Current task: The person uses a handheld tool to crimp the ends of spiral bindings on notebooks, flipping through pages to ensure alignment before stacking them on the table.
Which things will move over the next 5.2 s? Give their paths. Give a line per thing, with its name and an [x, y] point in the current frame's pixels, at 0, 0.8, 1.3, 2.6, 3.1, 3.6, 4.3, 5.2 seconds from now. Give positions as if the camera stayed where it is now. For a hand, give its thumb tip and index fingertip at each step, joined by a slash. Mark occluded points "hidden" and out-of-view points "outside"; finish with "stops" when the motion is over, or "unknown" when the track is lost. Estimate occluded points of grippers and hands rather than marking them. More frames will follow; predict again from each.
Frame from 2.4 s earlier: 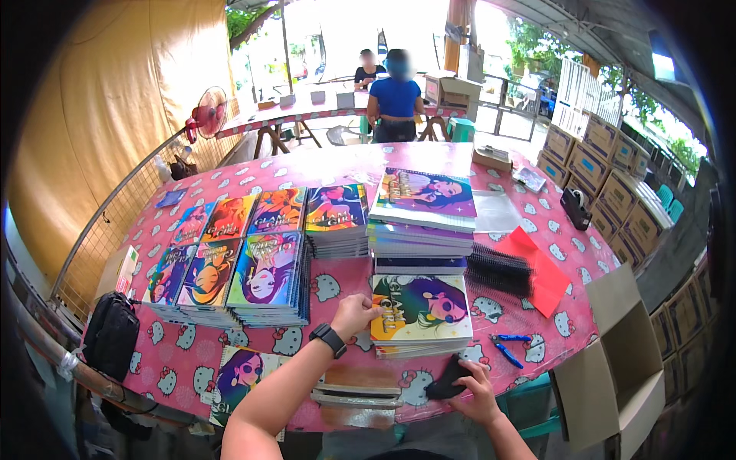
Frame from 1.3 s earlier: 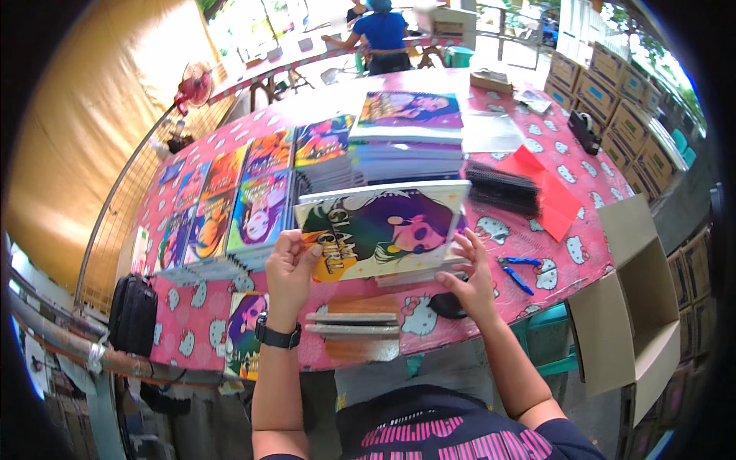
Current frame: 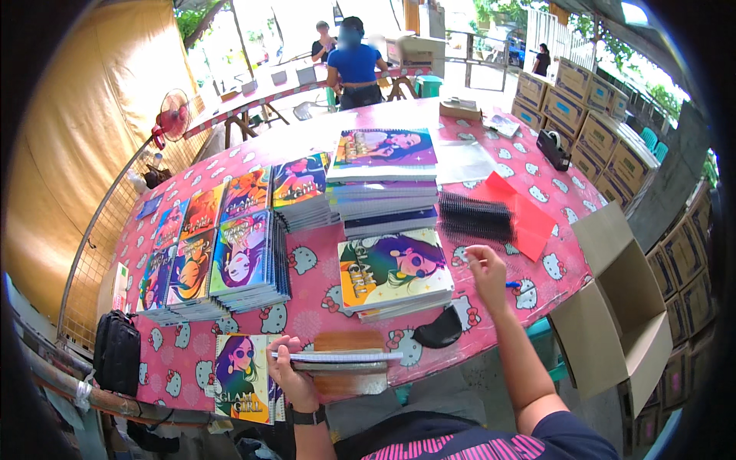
black rubber pad: [438, 330] [438, 330] [438, 330] [438, 334] [420, 343] [401, 339] [382, 334] [353, 331]
Glam Girl notebook: [336, 359] [341, 355] [345, 352] [340, 352] [340, 350] [346, 352] [355, 356] [362, 348]
black spiral coil: hidden [479, 220] [438, 348] [438, 359] [438, 360] [419, 355] [421, 362] [409, 349]
left hand: [279, 349]/[284, 339] [398, 368]/[399, 347] [395, 356]/[394, 348] [405, 371]/[401, 357] [407, 363]/[401, 350] [389, 366]/[376, 342] [361, 363]/[343, 335] [307, 352]/[289, 335]
right hand: [467, 260]/[466, 250] [495, 258]/[484, 217] [424, 358]/[417, 342] [433, 350]/[444, 317] [439, 347]/[415, 332] [405, 347]/[401, 331] [381, 341]/[380, 321] [355, 345]/[354, 325]

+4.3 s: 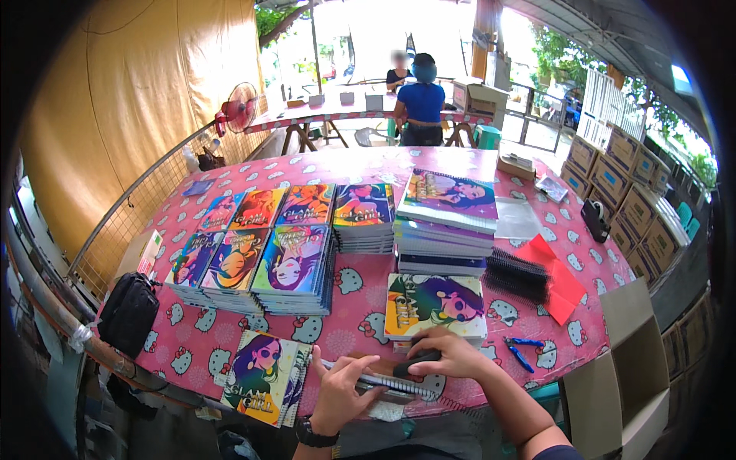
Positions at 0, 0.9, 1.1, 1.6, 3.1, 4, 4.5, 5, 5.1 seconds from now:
black rubber pad: [416, 365] [390, 356] [378, 358] [362, 355] [411, 329] [432, 384] [442, 367] stops
Glam Girl notebook: [375, 382] [379, 376] [376, 377] [382, 379] [388, 375] [264, 376] stops
Glam Girl notebook: [435, 305] [435, 305] [435, 305] [435, 305] [435, 305] [435, 305] [403, 299] [385, 368] [380, 374]
black spiral coil: [438, 399] [429, 384] [419, 382] [395, 378] [395, 361] [295, 389] stops
left hand: [384, 389]/[376, 359] [333, 367]/[320, 347] [330, 367]/[318, 347] [328, 365]/[322, 348] [388, 368]/[386, 360] [330, 327]/[325, 320] [370, 300]/[363, 295] [322, 366]/[323, 358] [320, 367]/[320, 360]
right hand: [411, 371]/[411, 353] [387, 370]/[387, 352] [376, 370]/[377, 355] [361, 360]/[361, 349] [393, 377]/[397, 358] [450, 401]/[445, 365] [461, 384]/[467, 359] [431, 393]/[432, 382] [432, 396]/[430, 385]

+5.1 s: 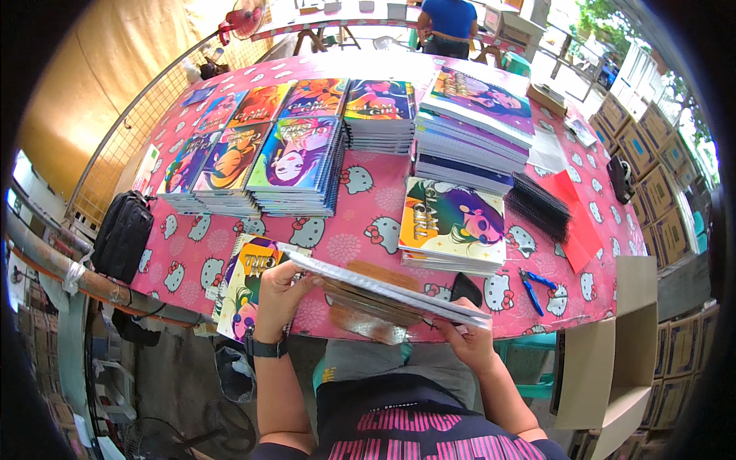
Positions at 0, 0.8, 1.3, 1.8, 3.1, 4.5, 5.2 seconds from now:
black rubber pad: [466, 289] [466, 289] [466, 289] [466, 289] [456, 299] [413, 276] [400, 282]
Glam Girl notebook: [388, 290] [379, 295] [370, 290] [368, 290] [364, 291] [369, 294] [380, 301]
black spiral coil: hidden [535, 216] [470, 309] [452, 318] [462, 324] [431, 315] [422, 313]
left hand: [320, 277]/[320, 268] [313, 265]/[315, 245] [443, 324]/[429, 284] [436, 317]/[434, 293] [421, 320]/[412, 304] [349, 290]/[306, 246] [340, 285]/[328, 266]
right hand: [441, 323]/[440, 309] [527, 224]/[530, 217] [465, 313]/[463, 296] [451, 317]/[443, 295] [491, 316]/[444, 298] [414, 290]/[402, 277] [412, 293]/[394, 279]

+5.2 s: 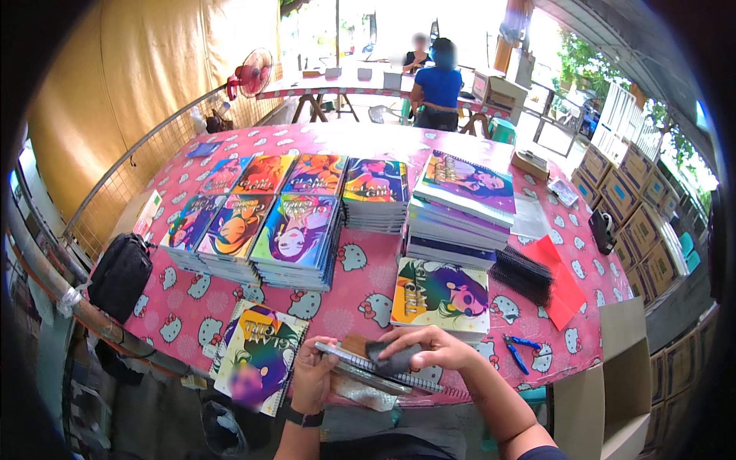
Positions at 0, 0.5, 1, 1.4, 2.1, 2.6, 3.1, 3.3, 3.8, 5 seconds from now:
black rubber pad: [393, 355] [383, 352] [374, 338] [420, 303] [423, 313] [430, 299] [434, 383] [431, 383] [437, 379] [437, 379]
Glam Girl notebook: [374, 370] [383, 371] [384, 369] [405, 371] [412, 366] [250, 329] [258, 351] stops
Glam Girl notebook: [442, 296] [442, 296] [442, 296] [442, 296] [442, 296] [442, 296] [442, 296] [442, 296] [457, 307] [350, 363]
black spiral coil: [412, 381] [403, 377] [390, 370] [415, 368] [410, 353] [294, 357] [294, 366] stops
left hand: [336, 356]/[325, 338] [334, 352]/[329, 335] [330, 349]/[330, 331] [366, 357]/[365, 344] [407, 365]/[399, 353] [194, 354]/[184, 344] [220, 372]/[201, 368] [204, 363]/[177, 360] [323, 355]/[313, 337] [301, 349]/[293, 323]
right hand: [403, 364]/[386, 351] [395, 359]/[376, 347] [378, 350]/[374, 329] [418, 351]/[421, 319] [404, 375]/[413, 358] [432, 316]/[444, 271] [438, 405]/[438, 371] [437, 397]/[447, 368] [496, 313]/[505, 310] [513, 299]/[510, 293]

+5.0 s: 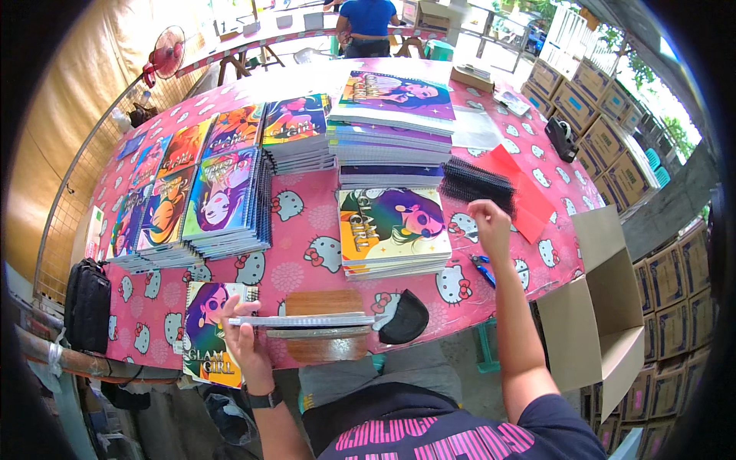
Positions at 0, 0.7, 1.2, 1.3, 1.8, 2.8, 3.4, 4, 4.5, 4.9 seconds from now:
black rubber pad: [404, 319] [404, 319] [404, 319] [404, 319] [404, 319] [404, 319] [407, 317] [408, 300] [394, 305] [388, 320]
Glam Girl notebook: [302, 323] [324, 320] [319, 315] [318, 315] [319, 316] [315, 318] [315, 318] [313, 320] stops
black spiral coil: [483, 204] [493, 186] [425, 316] [421, 316] [419, 323] [422, 318] [420, 342] [421, 330] [413, 339] [411, 338]
left hand: [246, 322]/[236, 295] [286, 310]/[259, 284] [397, 321]/[385, 305] [395, 321]/[386, 305] [396, 322]/[389, 304] [380, 331]/[380, 320] [395, 332]/[391, 321] [386, 331]/[381, 312] [375, 333]/[354, 294] [355, 331]/[335, 291]
right hand: [473, 217]/[468, 210] [498, 186]/[499, 171] [419, 322]/[410, 303] [415, 325]/[407, 309] [411, 323]/[406, 317] [411, 316]/[407, 314] [414, 332]/[398, 298] [430, 311]/[399, 294] [397, 318]/[386, 298] [392, 327]/[373, 308]

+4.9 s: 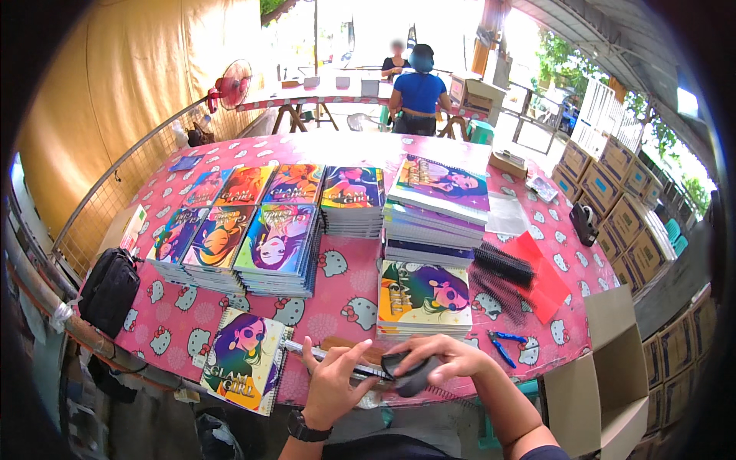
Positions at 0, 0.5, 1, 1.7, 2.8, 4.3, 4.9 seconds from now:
black rubber pad: [412, 371] [389, 361] [381, 354] [375, 342] [337, 331] [436, 294] [424, 310]
Glam Girl notebook: [339, 362] [339, 362] [343, 361] [355, 362] [361, 362] [231, 359] [242, 356]
black spiral coil: [428, 390] [418, 386] [403, 379] [392, 371] [364, 361] [238, 359] [268, 368]
left hand: [379, 379]/[370, 342] [357, 375]/[336, 333] [332, 360]/[289, 331] [330, 358]/[295, 330] [320, 352]/[304, 329] [158, 341]/[171, 329] [287, 340]/[269, 315]
right hand: [415, 377]/[399, 361] [403, 366]/[383, 356] [394, 369]/[375, 356] [378, 353]/[370, 338] [344, 344]/[339, 328] [448, 303]/[455, 280] [419, 336]/[430, 300]

